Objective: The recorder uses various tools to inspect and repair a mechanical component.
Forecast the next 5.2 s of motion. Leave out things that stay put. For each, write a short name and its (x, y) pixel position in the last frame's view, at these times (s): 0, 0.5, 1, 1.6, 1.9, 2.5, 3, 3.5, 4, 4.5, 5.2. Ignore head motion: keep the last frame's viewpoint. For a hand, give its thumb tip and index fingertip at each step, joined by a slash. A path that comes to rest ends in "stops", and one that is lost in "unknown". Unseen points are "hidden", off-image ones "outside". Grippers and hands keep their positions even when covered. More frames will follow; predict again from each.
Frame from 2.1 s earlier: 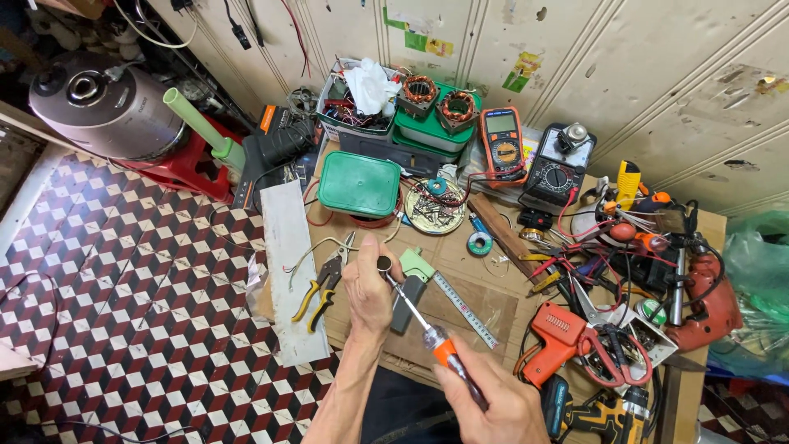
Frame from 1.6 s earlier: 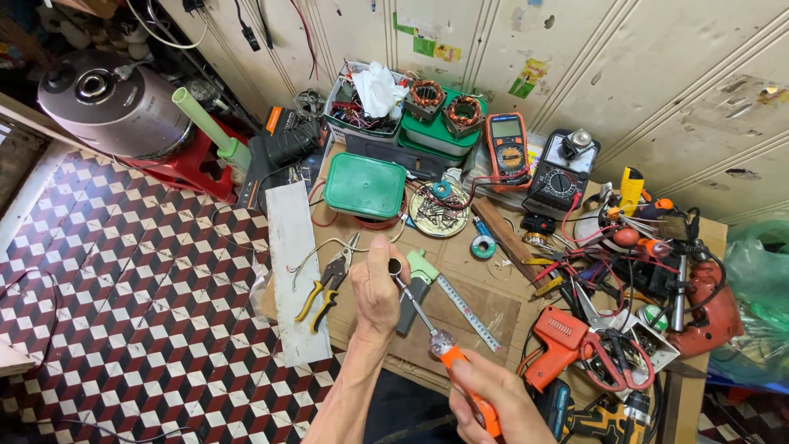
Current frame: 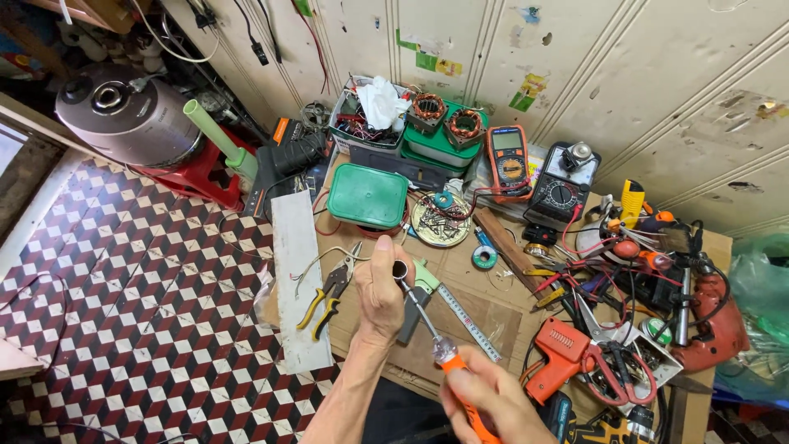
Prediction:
orange-handled screwdriver: (450, 360) (453, 362) (456, 358) (480, 364) (522, 355) (489, 348) (490, 343) (498, 334) (481, 350) stops
short metal tube: (398, 270) (393, 275) (394, 277) (411, 292) (452, 352) (442, 345) (460, 344) (459, 332) (419, 321) (409, 323) (411, 330)
left hand: (377, 241)/(405, 282) (370, 247)/(402, 284) (372, 251)/(405, 287) (413, 296)/(423, 292) (458, 367)/(454, 345) (452, 354)/(453, 332) (460, 357)/(468, 332) (464, 343)/(465, 319) (412, 289)/(423, 270) (412, 295)/(421, 273) (414, 292)/(428, 281)
right hand: (463, 361)/(449, 367) (470, 361)/(461, 395) (476, 355)/(453, 379) (470, 384)/(481, 353) (518, 376)/(520, 348) (474, 358)/(466, 350) (477, 349)/(466, 348) (484, 339)/(478, 345) (482, 372)/(487, 337) stops

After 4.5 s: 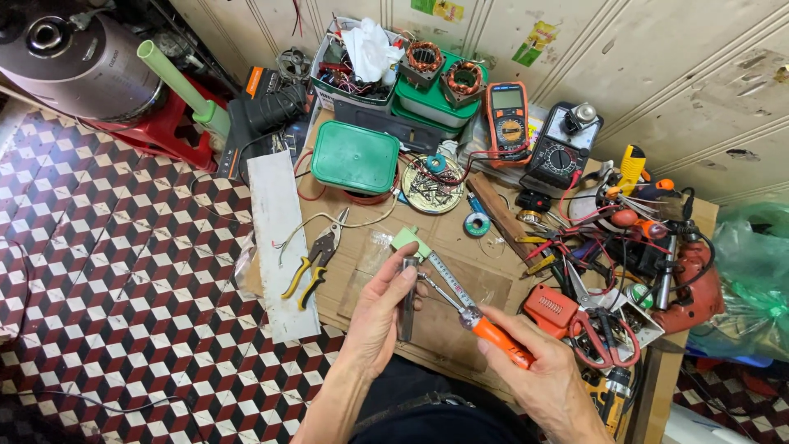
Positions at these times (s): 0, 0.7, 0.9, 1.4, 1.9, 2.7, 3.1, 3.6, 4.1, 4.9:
orange-handled screwdriver: (481, 326) (481, 327) (482, 327) (490, 335) (491, 332) (489, 332) (471, 341) (457, 334) (452, 321) (455, 322)
short metal tube: (407, 302) (408, 309) (407, 309) (411, 295) (410, 307) (411, 308) (401, 307) (393, 297) (391, 297) (397, 295)
left hand: (410, 273)/(418, 248) (412, 269)/(426, 256) (414, 270)/(426, 255) (429, 279)/(435, 255) (420, 274)/(434, 260) (422, 278)/(436, 264) (418, 276)/(434, 266) (411, 268)/(429, 264) (406, 271)/(419, 269) (417, 271)/(430, 271)
right hand: (483, 349)/(483, 311) (487, 350)/(487, 313) (487, 349)/(487, 313) (500, 340)/(492, 324) (507, 332)/(502, 351) (492, 337)/(495, 353) (467, 349)/(474, 350) (447, 341)/(465, 314) (439, 323)/(455, 311) (444, 330)/(465, 314)

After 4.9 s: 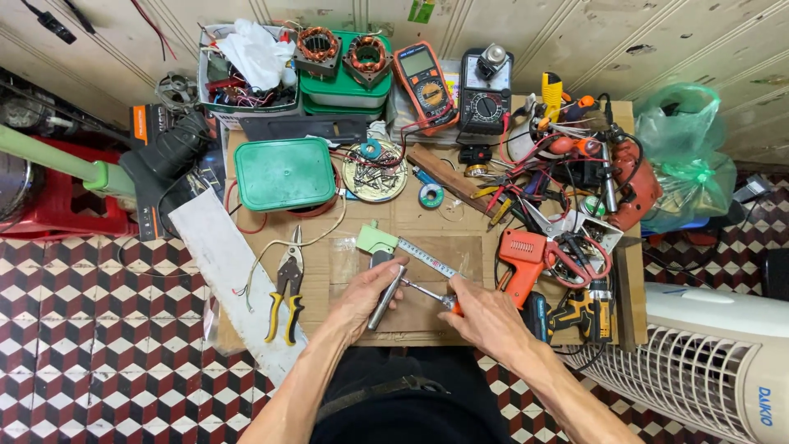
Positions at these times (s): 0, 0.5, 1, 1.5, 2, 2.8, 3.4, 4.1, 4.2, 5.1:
orange-handled screwdriver: (451, 303) (449, 295) (445, 293) (442, 295) (443, 284) (447, 261) stops
short metal tube: (387, 297) (387, 296) (386, 295) (384, 296) (385, 291) (400, 280) (416, 298) (418, 292) (414, 297) (414, 290)
left hand: (397, 269)/(409, 262) (395, 267)/(405, 258) (392, 264)/(402, 257) (393, 265)/(402, 256) (395, 262)/(401, 256) (406, 264)/(414, 256) (420, 285)/(430, 276) (420, 276)/(425, 281) (423, 275)/(427, 278) (417, 277)/(417, 269)
right hand: (444, 316)/(457, 291) (441, 307)/(455, 281) (436, 302)/(444, 281) (429, 296)/(432, 288) (435, 292)/(434, 280) (415, 275)/(411, 294) (427, 298)/(417, 313) (431, 296)/(435, 292) (433, 292)/(432, 293) (425, 295)/(436, 287)

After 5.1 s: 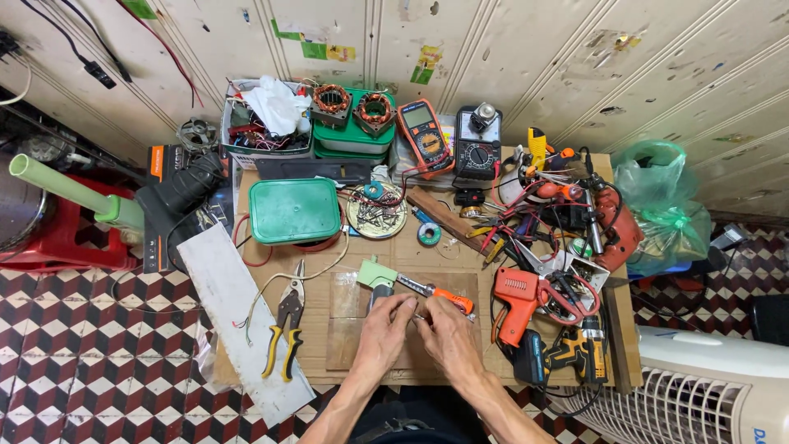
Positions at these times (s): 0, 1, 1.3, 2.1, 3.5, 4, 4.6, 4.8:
short metal tube: (408, 317) (390, 328) (380, 329) (372, 344) (403, 327) (400, 331) (400, 315) (402, 322)
gray rectangular sleeve with holes: (380, 297) (380, 297) (372, 296) (360, 295) (384, 271) (370, 274) (372, 277) (379, 284)
light green plastic joint piece: (376, 275) (376, 275) (376, 275) (373, 269) (355, 260) (351, 253) (359, 251) (383, 255)
small metal locking pin: (418, 317) (436, 323) (433, 329) hidden hidden hidden hidden hidden
left hand: (410, 304)/(410, 298) (381, 293)/(396, 294) (367, 291)/(381, 298) (376, 354)/(369, 345) (389, 297)/(401, 306) (369, 292)/(383, 298) (379, 297)/(390, 300) (385, 306)/(392, 307)
right hand: (418, 322)/(428, 314) (434, 333)/(430, 315) (432, 336)/(432, 321) (386, 293)/(391, 304) (399, 337)/(405, 353) (402, 334)/(413, 352) (393, 318)/(407, 329) (395, 326)/(407, 334)

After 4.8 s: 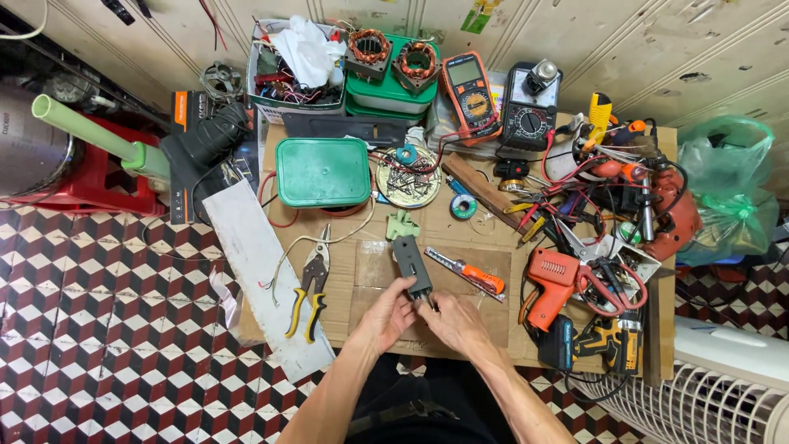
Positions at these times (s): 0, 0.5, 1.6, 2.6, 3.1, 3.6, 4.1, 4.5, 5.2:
short metal tube: (428, 300) (447, 322) hidden (443, 313) (447, 312) (451, 311) (445, 306) (442, 316) (447, 327)
gray rectangular sleeve with holes: (412, 266) (423, 274) (460, 316) (410, 260) (417, 262) (413, 259) (415, 256) (413, 259) (423, 267)
left hand: (411, 282)/(417, 281) (434, 304)/(416, 256) (464, 343)/(457, 287) (392, 255)/(407, 241) (401, 257)/(413, 242) (402, 256)/(413, 244) (404, 251)/(413, 239) (400, 254)/(419, 251) (417, 269)/(425, 249)
right hand: (421, 305)/(432, 311) (436, 324)/(444, 320) (443, 323)/(449, 298) (436, 320)/(440, 317) (441, 320)/(439, 315) (441, 315)/(440, 308) (442, 316)/(443, 307) (466, 301)/(465, 276) (446, 302)/(449, 288)

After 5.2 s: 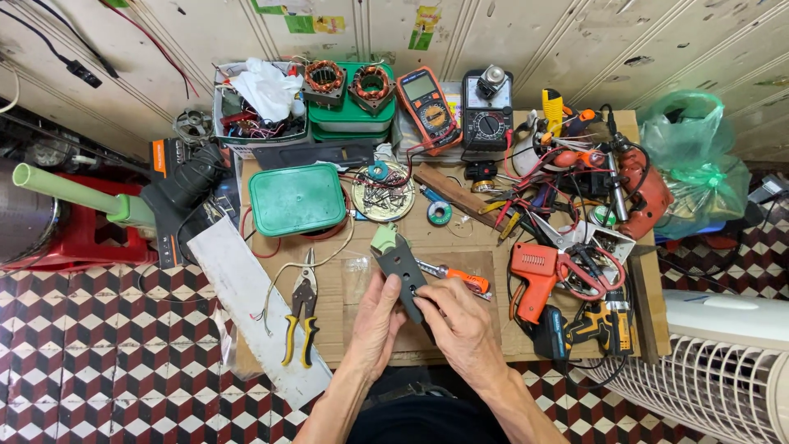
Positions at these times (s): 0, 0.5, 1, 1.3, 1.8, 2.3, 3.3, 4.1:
short metal tube: (428, 331) (427, 334) (425, 348) (425, 347) (421, 345) (425, 347) hidden (386, 319)
gray rectangular sleeve with holes: (402, 276) (404, 281) (415, 291) (415, 290) (414, 287) (419, 286) (415, 282) (365, 271)
small metal locking pin: hidden hidden (418, 301) hidden hidden hidden (418, 293) (367, 276)
left hand: (392, 278)/(401, 259) (397, 280)/(407, 266) (401, 281)/(418, 285) (406, 281)/(417, 278) (405, 277)/(419, 283) (414, 291)/(418, 273) (411, 288)/(423, 274) (364, 281)/(369, 272)
right hand: (420, 306)/(421, 292) (419, 308)/(417, 293) (429, 315)/(423, 295) (428, 315)/(425, 297) (429, 315)/(422, 294) (431, 325)/(429, 284) (425, 320)/(432, 282) (473, 307)/(473, 296)

